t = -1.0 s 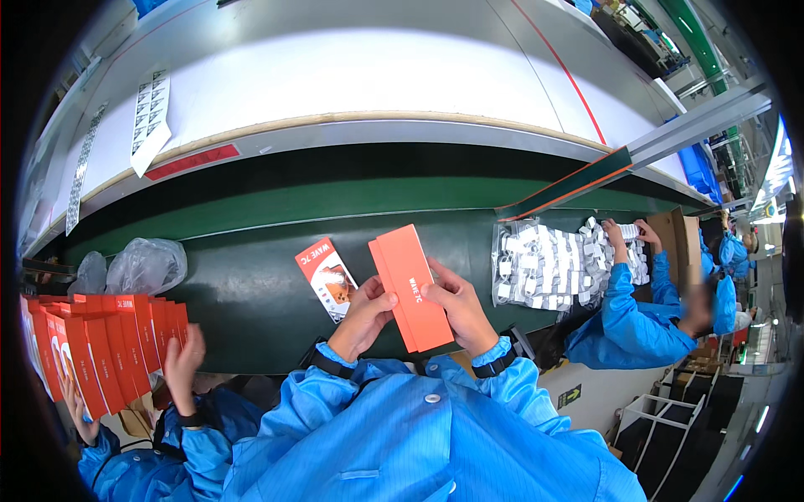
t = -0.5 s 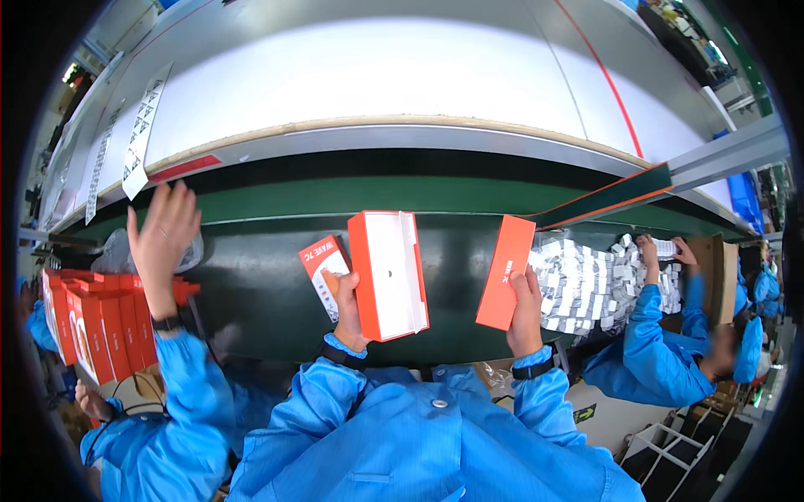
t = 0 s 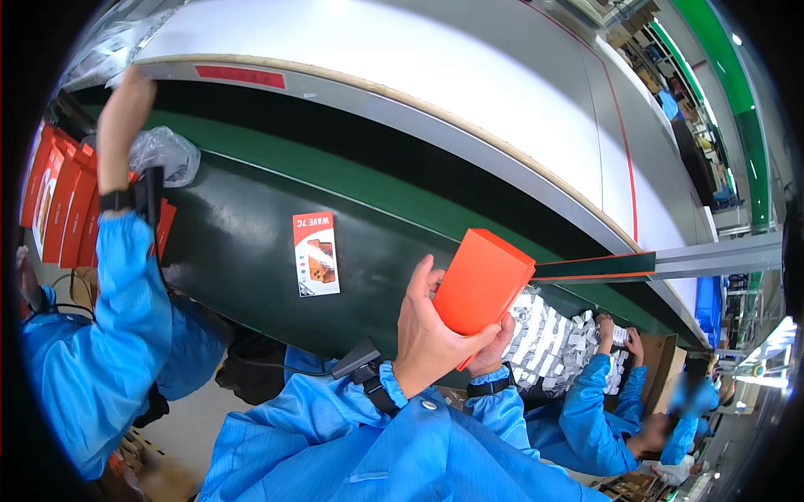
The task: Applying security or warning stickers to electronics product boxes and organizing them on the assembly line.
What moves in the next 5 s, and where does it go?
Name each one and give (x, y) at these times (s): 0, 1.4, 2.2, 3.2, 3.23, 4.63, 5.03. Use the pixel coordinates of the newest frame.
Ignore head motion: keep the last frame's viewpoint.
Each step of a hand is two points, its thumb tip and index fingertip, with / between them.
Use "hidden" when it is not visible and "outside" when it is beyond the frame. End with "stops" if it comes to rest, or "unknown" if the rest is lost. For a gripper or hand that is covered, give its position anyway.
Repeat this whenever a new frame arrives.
orange WAVE 7C box lid: hidden (441, 282) (479, 260) (490, 202) stops
orange box base with white tray: (482, 280) (413, 269) (454, 252) (475, 183) stops
white cardboard insert: hidden (468, 246) (493, 246) (495, 188) stops
orange WAVE 7C box lid: (315, 254) (315, 254) (315, 254) (350, 254) (351, 255) (363, 266) (337, 267)
orange box base with white tray: hidden hidden hidden hidden hidden (349, 267) (319, 269)
left hand: (489, 327)/(425, 260) (379, 297)/(372, 279) (400, 283)/(400, 262) (324, 283)/(331, 275) (320, 284)/(329, 277) (278, 273)/(284, 267) (310, 269)/(323, 259)
right hand: (512, 313)/(480, 286) (437, 314)/(460, 291) (433, 304)/(469, 290) (340, 279)/(377, 248) (343, 280)/(380, 248) (360, 277)/(389, 258) (334, 276)/(366, 258)

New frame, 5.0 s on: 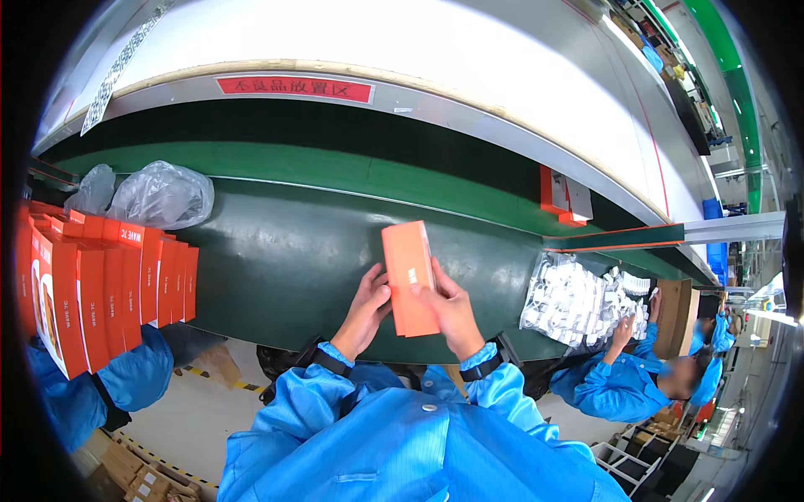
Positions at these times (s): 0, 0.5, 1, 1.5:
orange WAVE 7C box lid: (412, 277) (430, 292) (506, 290) (492, 289)
orange box base with white tray: (392, 282) (412, 298) (377, 276) (411, 296)
white cardboard insert: hidden hidden (392, 275) (441, 296)
left hand: (386, 285)/(388, 269) (414, 301)/(417, 291) (357, 278)/(373, 274) (393, 297)/(404, 281)
right hand: (417, 288)/(434, 261) (440, 297)/(442, 277) (497, 293)/(524, 284) (459, 314)/(458, 311)

